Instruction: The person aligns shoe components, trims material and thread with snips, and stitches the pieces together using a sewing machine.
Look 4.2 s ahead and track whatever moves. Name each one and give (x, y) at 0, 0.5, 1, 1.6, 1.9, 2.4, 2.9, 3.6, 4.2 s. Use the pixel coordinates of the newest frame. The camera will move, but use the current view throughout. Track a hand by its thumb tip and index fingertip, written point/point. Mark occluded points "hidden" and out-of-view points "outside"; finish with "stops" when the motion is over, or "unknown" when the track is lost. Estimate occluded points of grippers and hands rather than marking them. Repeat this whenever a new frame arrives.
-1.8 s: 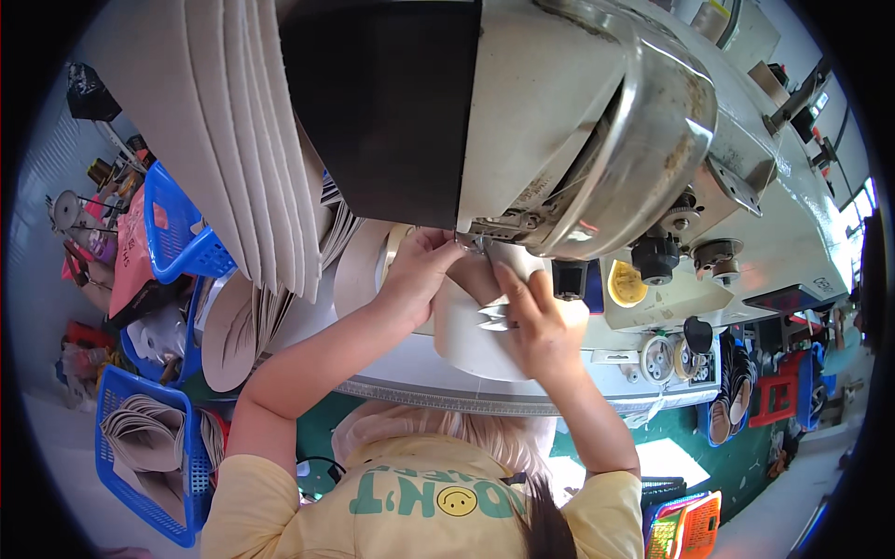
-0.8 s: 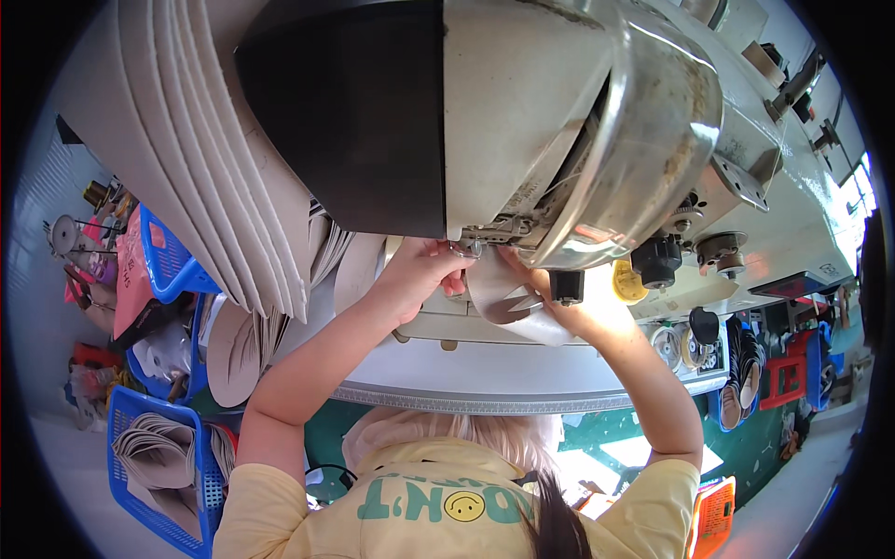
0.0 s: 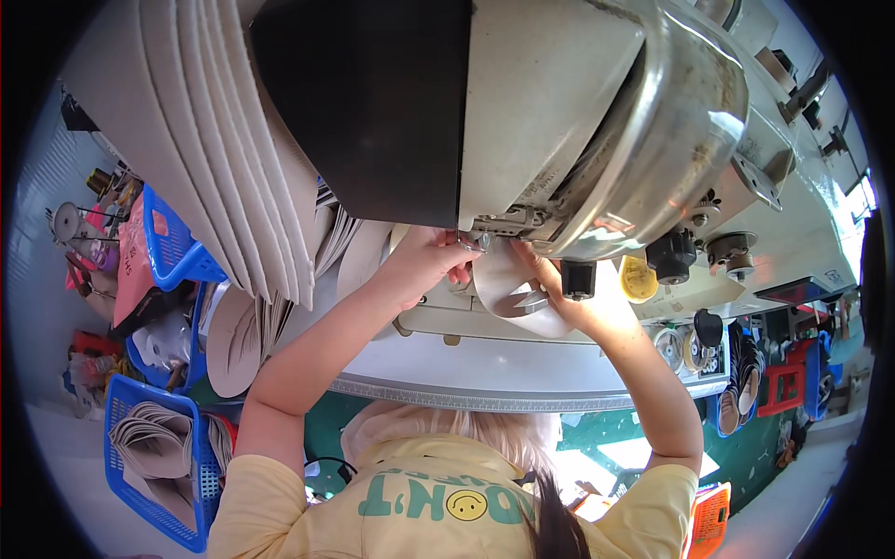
metal thread snips: (531, 299) (546, 284) (530, 297) (506, 318) (534, 291) (583, 284) (616, 293) (492, 308) (529, 315)
beige shoe upper piece: (512, 291) (524, 280) (525, 274) (506, 247) (504, 243) (512, 239) (485, 250) (445, 265) (415, 255)
left hand: (480, 251)/(478, 245) (481, 251)/(479, 249) (464, 227)/(470, 232) (460, 225)/(464, 222) (453, 226)/(459, 235) (437, 202)/(441, 200) (454, 203)/(459, 189) (433, 271)/(432, 259) (370, 229)/(373, 212)
right hand: (542, 271)/(522, 244) (551, 260)/(542, 241) (578, 256)/(581, 242) (521, 302)/(505, 263) (551, 278)/(529, 244) (582, 272)/(585, 253) (602, 284)/(606, 264) (485, 317)/(503, 309) (499, 314)/(508, 302)

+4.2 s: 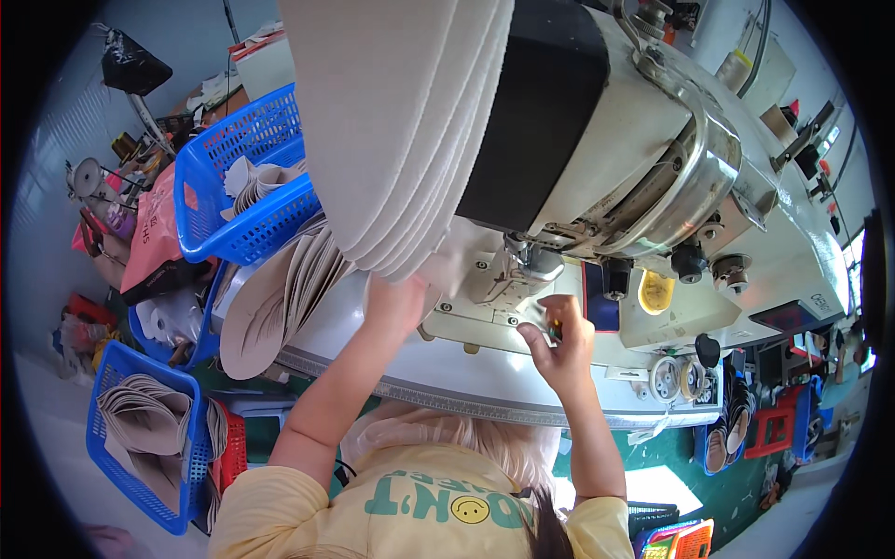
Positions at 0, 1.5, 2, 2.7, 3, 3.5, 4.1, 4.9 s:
metal thread snips: (552, 327) (433, 296) (429, 290) (425, 281) (429, 295) (455, 313) (441, 293) (546, 340)
beige shoe upper piece: (445, 266) (442, 386) (420, 356) (109, 218) (298, 1) (286, 108) stops
beige shoe upper piece: (430, 257) (430, 257) (405, 320) (382, 383) (381, 386) (415, 371) (406, 320) (547, 375)
beige shoe upper piece: hidden hidden hidden hidden hidden hidden (332, 310) (448, 254)
left hand: (417, 233)/(420, 218) (410, 423)/(430, 416) (454, 489)/(446, 468) unknown
right hand: (525, 324)/(535, 314) (418, 312)/(437, 305) (441, 309)/(440, 304) (438, 290)/(428, 279) (443, 303)/(433, 277) (446, 317)/(457, 300) (431, 288)/(433, 287) (517, 323)/(521, 310)

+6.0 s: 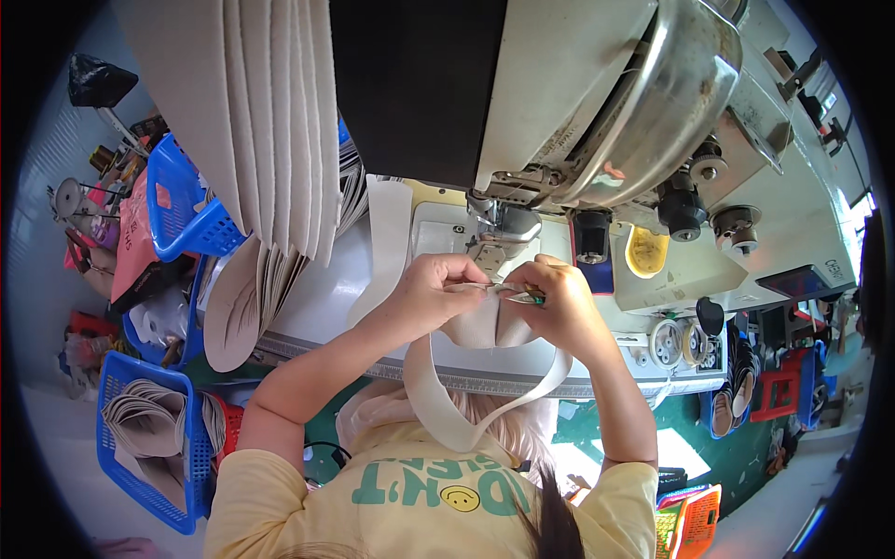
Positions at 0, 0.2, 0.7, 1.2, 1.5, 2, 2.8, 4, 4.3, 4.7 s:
metal thread snips: (523, 296) (519, 290) (608, 233) (554, 346) (527, 285) (538, 291) (530, 318) (537, 276) (548, 259) (579, 279)
beige shoe upper piece: (454, 384) (452, 384) (487, 329) (498, 320) (505, 290) (515, 285) (518, 263) (511, 229) (521, 225) (521, 219)
left hand: (481, 296)/(485, 289) (483, 293)/(481, 287) (491, 201)/(487, 199) (482, 209)/(482, 210) (485, 218)/(485, 217) (488, 229)/(485, 232) (474, 211)/(482, 211) (482, 221)/(475, 230) (483, 218)/(471, 231) (458, 205)/(465, 190)
right hand: (517, 304)/(516, 287) (511, 298)/(508, 275) (580, 225)/(580, 215) (566, 305)/(558, 264) (551, 279)/(521, 233) (563, 280)/(525, 240) (545, 281)/(529, 241) (569, 262)/(541, 228) (561, 260)/(551, 223) (581, 272)/(582, 232)

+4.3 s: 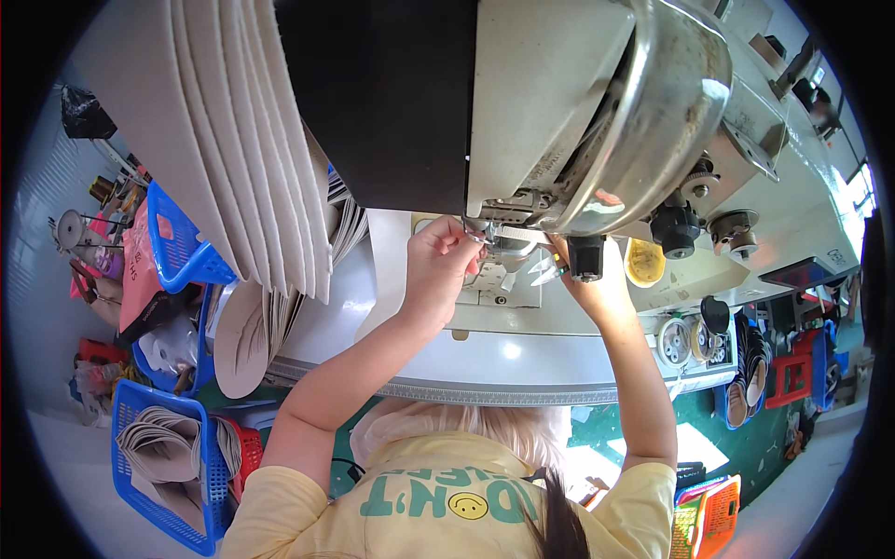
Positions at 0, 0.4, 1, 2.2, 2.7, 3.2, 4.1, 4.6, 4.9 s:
metal thread snips: (550, 268) (581, 288) hidden (576, 285) (516, 317) (511, 341) (533, 325) (540, 323) (530, 315)
beige shoe upper piece: (520, 238) (520, 232) (515, 227) (185, 151) stops
beige shoe upper piece: (389, 266) (389, 266) (389, 266) (389, 266) (383, 284) (434, 349) (456, 408) stops
left hand: (482, 235)/(471, 248) (456, 223)/(461, 208) (458, 228)/(460, 217) (343, 153)/(320, 132) (394, 300)/(389, 288) (429, 366)/(444, 354) (470, 317)/(476, 313) (482, 322)/(487, 317) (483, 323)/(484, 316)
right hand: (563, 268)/(550, 232) (583, 281)/(581, 241) (571, 241)/(570, 232) (558, 276)/(556, 275) (497, 312)/(493, 306) (477, 331)/(469, 317) (503, 320)/(503, 305) (500, 327)/(501, 317) (508, 324)/(510, 310)

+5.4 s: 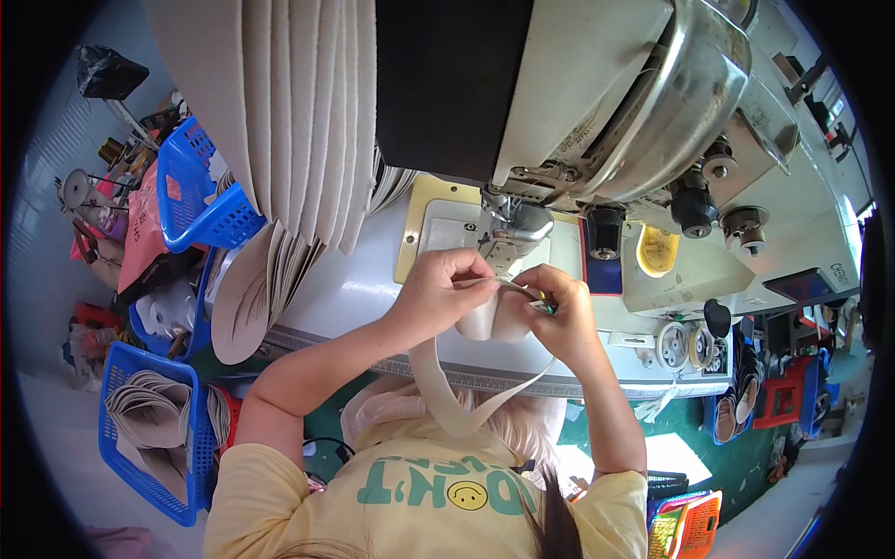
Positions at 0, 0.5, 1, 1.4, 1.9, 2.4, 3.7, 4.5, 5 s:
metal thread snips: (534, 296) (524, 312) (512, 330) (549, 290) (555, 289) (560, 300) (532, 279) (571, 276) hidden
beige shoe upper piece: (459, 375) (526, 307) (500, 290) (524, 279) (524, 273) (530, 263) (523, 221) (541, 222) (325, 41)
left hand: (493, 283)/(486, 284) (496, 204)/(502, 201) (495, 207)/(495, 208) (499, 225)/(501, 224) (502, 224)/(501, 223) (499, 226)/(497, 227) (491, 217)/(482, 225) (467, 197)/(480, 177) (441, 161)/(447, 134)
right hand: (514, 301)/(518, 280) (603, 223)/(608, 203) (534, 326)/(513, 258) (570, 282)/(533, 238) (575, 279)/(536, 238) (579, 278)/(550, 238) (556, 268)/(544, 232) (572, 269)/(579, 228) (573, 230)/(593, 215)

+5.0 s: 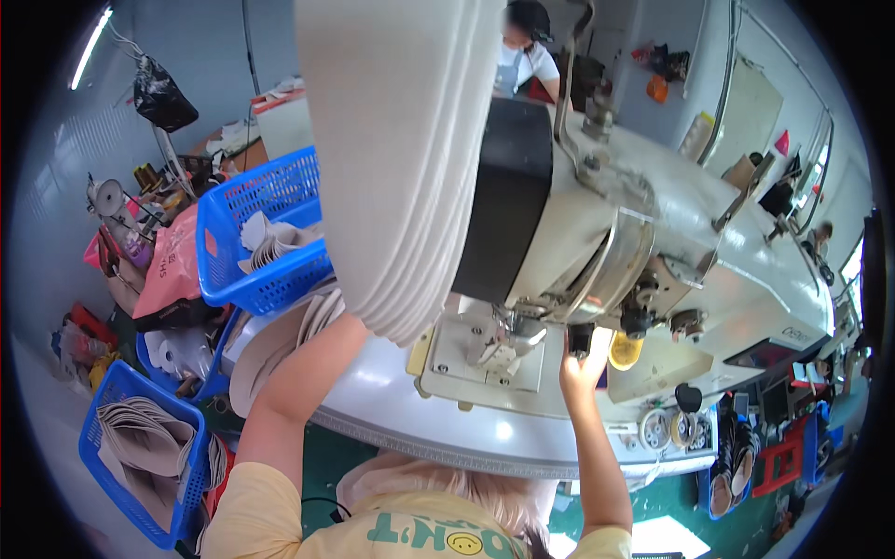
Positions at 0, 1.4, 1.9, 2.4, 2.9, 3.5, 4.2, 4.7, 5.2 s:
metal thread snips: hidden (533, 410) (471, 440) (533, 425) (545, 401) (531, 398) (527, 388) (524, 381) (548, 378)
beige shoe upper piece: (375, 154) (291, 173) stops
beige shoe upper piece: hidden (261, 369) (413, 430) (485, 446) (458, 464) (467, 447) (512, 398) (511, 375) (525, 369)
left hand: (459, 274)/(466, 252) (297, 324)/(296, 322) (402, 421)/(417, 390) (476, 387)/(483, 378) (489, 391)/(492, 394) (492, 390)/(491, 389) (500, 317)/(502, 315) (501, 321)/(499, 325) (507, 333)/(503, 331)
right hand: (564, 334)/(582, 321) (531, 408)/(531, 399) (449, 425)/(463, 386) (514, 412)/(510, 394) (504, 399)/(507, 397) (513, 404)/(514, 386) (601, 326)/(600, 311) (533, 376)/(527, 337) (561, 369)/(532, 337)

